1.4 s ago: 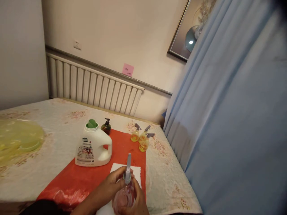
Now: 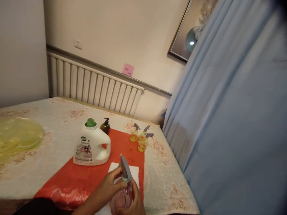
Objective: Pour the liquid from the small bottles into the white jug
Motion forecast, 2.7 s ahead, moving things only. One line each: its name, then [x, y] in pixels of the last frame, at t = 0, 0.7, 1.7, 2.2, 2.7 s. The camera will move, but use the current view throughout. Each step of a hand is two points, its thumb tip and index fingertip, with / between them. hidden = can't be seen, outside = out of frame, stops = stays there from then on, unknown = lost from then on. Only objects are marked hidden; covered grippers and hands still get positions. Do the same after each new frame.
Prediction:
pink translucent bottle: [122, 199] [121, 200] [121, 199] [123, 197] [127, 189]
grey spray head with pale green collar: [126, 169] [125, 170] [123, 161] [117, 153] [85, 149]
left hand: [127, 185]/[129, 176] [126, 184]/[130, 177] [129, 174]/[129, 169] [123, 163]/[124, 161] [95, 153]/[97, 151]
right hand: [120, 209]/[128, 177] [121, 210]/[127, 178] [121, 214]/[127, 178] [120, 211]/[127, 180] [125, 199]/[131, 175]

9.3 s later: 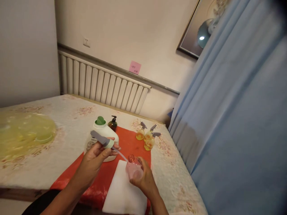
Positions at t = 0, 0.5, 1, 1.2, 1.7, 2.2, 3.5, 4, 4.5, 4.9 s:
pink translucent bottle: [134, 170] [131, 176] [129, 179] [129, 179] [127, 183] [128, 182] [126, 182] [123, 193] [128, 175] [127, 176]
grey spray head with pale green collar: [103, 140] [121, 150] [124, 156] [125, 157] [126, 155] [126, 155] [125, 155] [129, 158] [132, 149] [126, 151]
left hand: [111, 147]/[113, 140] [128, 160]/[128, 155] [127, 166]/[129, 160] [128, 167]/[129, 163] [129, 169]/[131, 163] [129, 166]/[129, 165] [131, 165]/[129, 160] [128, 167]/[133, 163] [123, 160]/[126, 157] [128, 161]/[127, 154]
right hand: [132, 177]/[137, 157] [128, 185]/[134, 162] [125, 187]/[131, 164] [124, 187]/[131, 164] [122, 192]/[131, 164] [123, 191]/[131, 164] [123, 192]/[131, 165] [121, 203]/[124, 172] [126, 187]/[131, 161] [123, 185]/[129, 162]

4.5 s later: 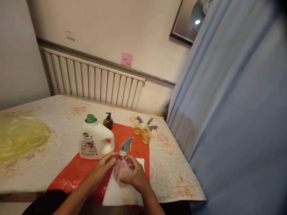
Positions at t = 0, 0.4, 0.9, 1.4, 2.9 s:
pink translucent bottle: [123, 171] [122, 171] [120, 177] [119, 184] [120, 178]
grey spray head with pale green collar: [126, 145] [119, 148] [120, 148] [122, 151] [123, 148]
right hand: [121, 182]/[126, 156] [118, 180]/[124, 157] [119, 187]/[122, 160] [116, 193]/[120, 165] [118, 186]/[122, 160]

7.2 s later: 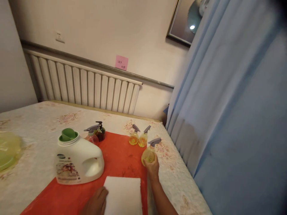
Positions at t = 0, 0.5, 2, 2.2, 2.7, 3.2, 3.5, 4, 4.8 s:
yellow spray bottle with grey trigger: [149, 155] [129, 194] outside outside outside outside outside outside outside
left hand: [103, 198]/[107, 192] [112, 185]/[115, 180] outside/[121, 203] outside/[126, 203] outside/[123, 203] outside/[125, 205] outside/[126, 209] outside [124, 212]/[125, 198]
right hand: [144, 159]/[151, 153] [125, 208]/[131, 181] outside/[116, 208] outside/[116, 207] outside/[118, 206] outside/[119, 205] stops

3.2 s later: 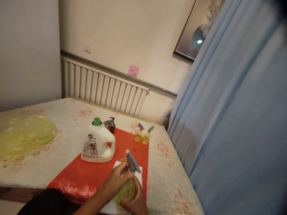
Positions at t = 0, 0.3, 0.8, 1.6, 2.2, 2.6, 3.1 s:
left hand: [134, 173]/[135, 170] [133, 174]/[135, 172] [134, 173]/[135, 175] [134, 173]/[134, 168] [135, 173]/[135, 167] [134, 174]/[135, 169] [133, 168]/[134, 164]

